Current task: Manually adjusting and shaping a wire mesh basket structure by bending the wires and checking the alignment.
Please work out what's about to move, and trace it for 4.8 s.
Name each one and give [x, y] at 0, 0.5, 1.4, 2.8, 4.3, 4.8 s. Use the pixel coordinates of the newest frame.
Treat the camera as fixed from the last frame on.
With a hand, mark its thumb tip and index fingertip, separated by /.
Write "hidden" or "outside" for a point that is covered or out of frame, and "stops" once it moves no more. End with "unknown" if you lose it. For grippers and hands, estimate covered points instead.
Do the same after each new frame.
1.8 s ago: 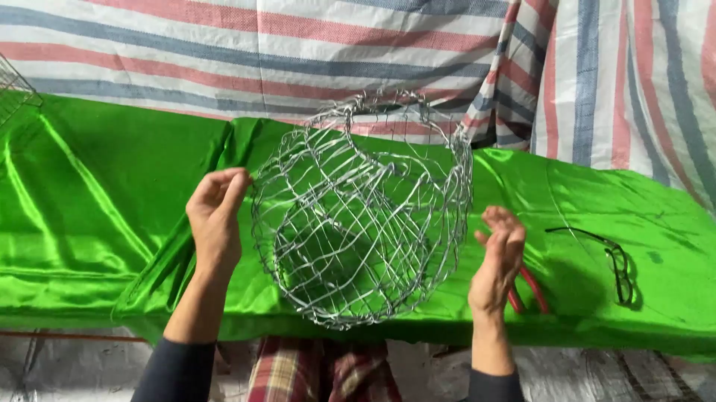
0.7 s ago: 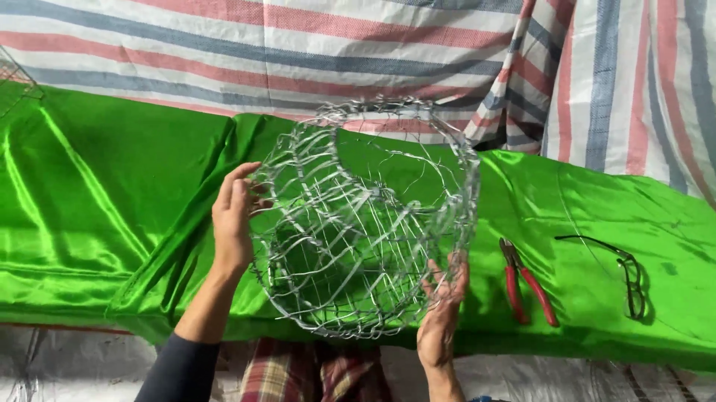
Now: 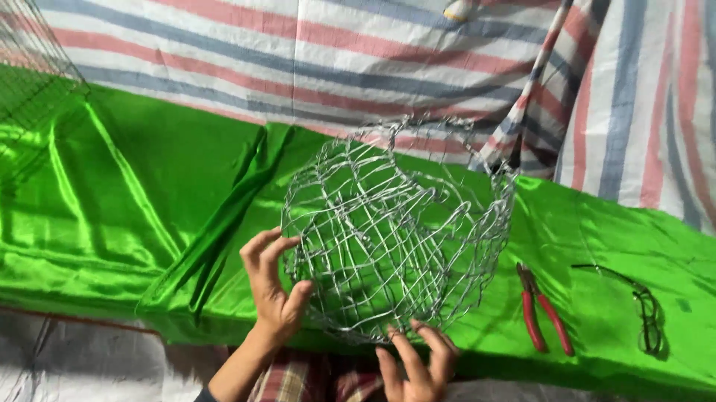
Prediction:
silver wire mesh basket: [394, 229] [384, 226] [375, 231] [380, 228] [374, 229] [366, 225]
left hand: [304, 284]/[296, 241] [466, 96]/[435, 108] [494, 177]/[471, 157] [466, 168]/[455, 165] [468, 178]/[455, 171] [479, 169]/[445, 174]
right hand: [381, 347]/[392, 331] [490, 158]/[491, 120] [471, 165]/[458, 173] [429, 204]/[428, 197] [462, 195]/[460, 195] [471, 207]/[456, 205]

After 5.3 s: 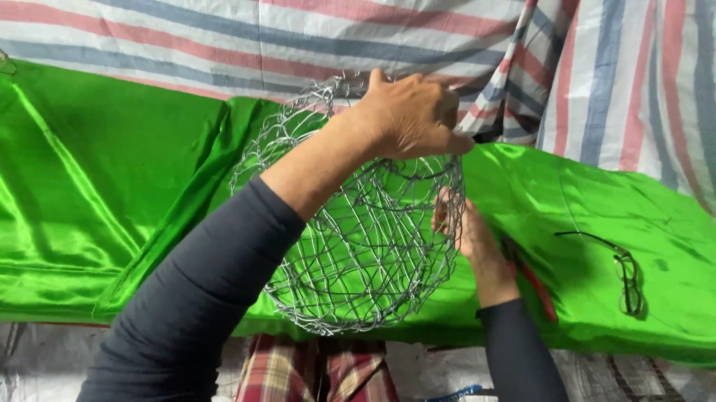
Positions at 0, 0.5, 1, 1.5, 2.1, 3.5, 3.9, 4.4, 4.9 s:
silver wire mesh basket: [349, 205] [348, 204] [351, 201] [355, 201] [356, 204] [366, 212] [375, 212] [362, 211] [361, 209]
left hand: [475, 142]/[438, 144] [471, 143]/[428, 146] [478, 144]/[450, 129] [482, 185]/[445, 128] [422, 197]/[379, 191] [436, 197]/[420, 146] [305, 194]/[294, 143] [420, 150]/[384, 172] [360, 97]/[345, 103]
right hand: [451, 191]/[436, 203] [453, 215]/[447, 229] [450, 214]/[440, 218] [452, 277]/[439, 262] [438, 290]/[430, 276] [447, 272]/[437, 276] [482, 245]/[498, 227] [425, 171]/[427, 189] [409, 95]/[420, 94]

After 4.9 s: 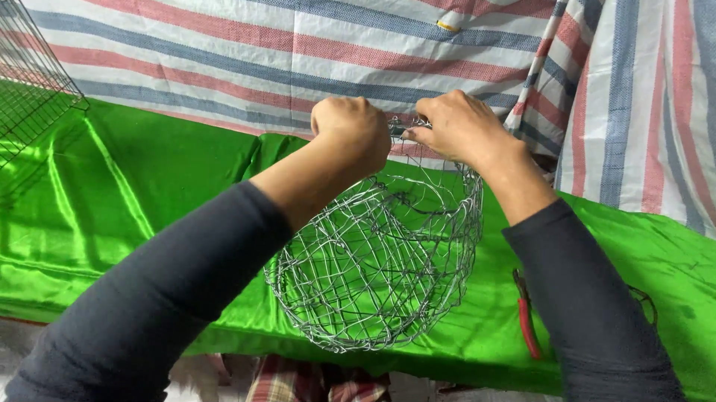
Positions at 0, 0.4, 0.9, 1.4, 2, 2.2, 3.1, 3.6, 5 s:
left hand: [374, 137]/[362, 141] [360, 154]/[357, 144] [370, 136]/[358, 142] [361, 126]/[367, 125] [362, 133]/[363, 130] [366, 133]/[355, 123] [380, 136]/[354, 110] [414, 187]/[403, 196] [421, 183]/[400, 205]
right hand: [418, 137]/[427, 135] [421, 117]/[431, 140] [393, 133]/[399, 114] [395, 123]/[383, 115] [426, 136]/[427, 130] [423, 131]/[428, 129] [426, 136]/[443, 123] [416, 203]/[442, 225] [449, 181]/[452, 198]

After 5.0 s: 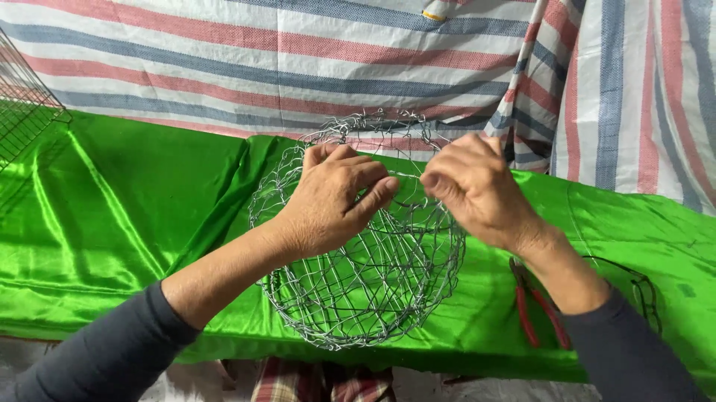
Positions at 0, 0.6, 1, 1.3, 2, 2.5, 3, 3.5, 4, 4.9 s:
silver wire mesh basket: [358, 231] [360, 229] [359, 230] [359, 230] [341, 225] [360, 221] [362, 222] [365, 230] [353, 222] [366, 222]
left hand: [397, 180]/[380, 204] [425, 205]/[403, 209] [396, 202]/[388, 163] [222, 209]/[228, 183] [228, 215]/[236, 190] [263, 234]/[247, 208] [277, 141]/[269, 152] [414, 112]/[406, 111] [393, 119]/[354, 142] [248, 192]/[272, 184]
right hand: [426, 177]/[432, 193] [418, 178]/[434, 208] [452, 192]/[435, 182] [492, 218]/[475, 179] [457, 217]/[452, 177] [481, 175]/[472, 146] [464, 155]/[463, 98] [406, 151]/[414, 112] [387, 147]/[379, 128] [456, 272]/[455, 244]

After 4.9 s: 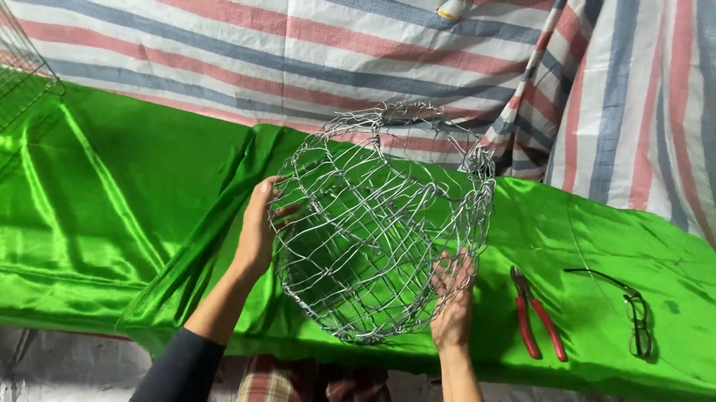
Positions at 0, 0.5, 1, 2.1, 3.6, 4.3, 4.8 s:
silver wire mesh basket: [380, 223] [389, 235] [389, 235] [378, 235] [381, 239] [378, 240] [377, 219]
left hand: [264, 186]/[285, 178] [270, 231]/[282, 220] [271, 225]/[278, 208] [267, 192]/[291, 195] [299, 153]/[315, 152] [323, 129]/[336, 139] [265, 157]/[283, 153]
right hand: [467, 279]/[464, 250] [506, 271]/[467, 236] [488, 263]/[474, 235] [492, 218]/[464, 197] [457, 291]/[465, 261] [456, 285]/[462, 257] [465, 261]/[475, 240]

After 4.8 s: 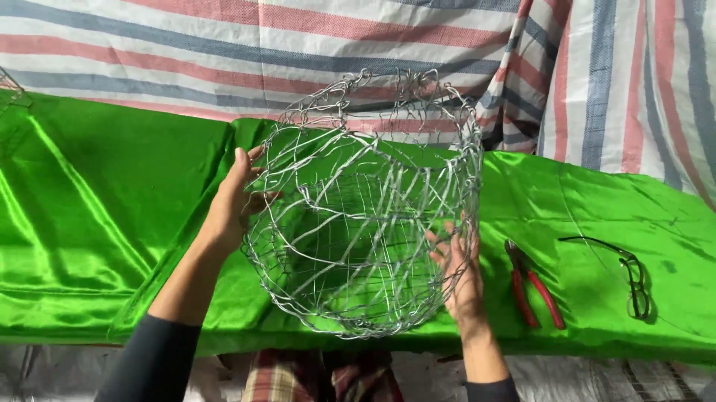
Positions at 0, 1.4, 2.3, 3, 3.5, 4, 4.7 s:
silver wire mesh basket: [364, 204] [356, 209] [361, 203] [385, 206] [389, 215] [378, 235] [383, 233]
left hand: [238, 150]/[260, 145] [242, 204]/[243, 189] [249, 205]/[249, 186] [264, 196]/[254, 165] [300, 163]/[309, 150] [265, 182]/[275, 163] [294, 173]/[307, 171]
right hand: [457, 239]/[466, 217] [470, 262]/[460, 262] [461, 250]/[455, 250] [523, 231]/[508, 202] [511, 231]/[490, 203] [524, 242]/[503, 206] [494, 216]/[506, 165]

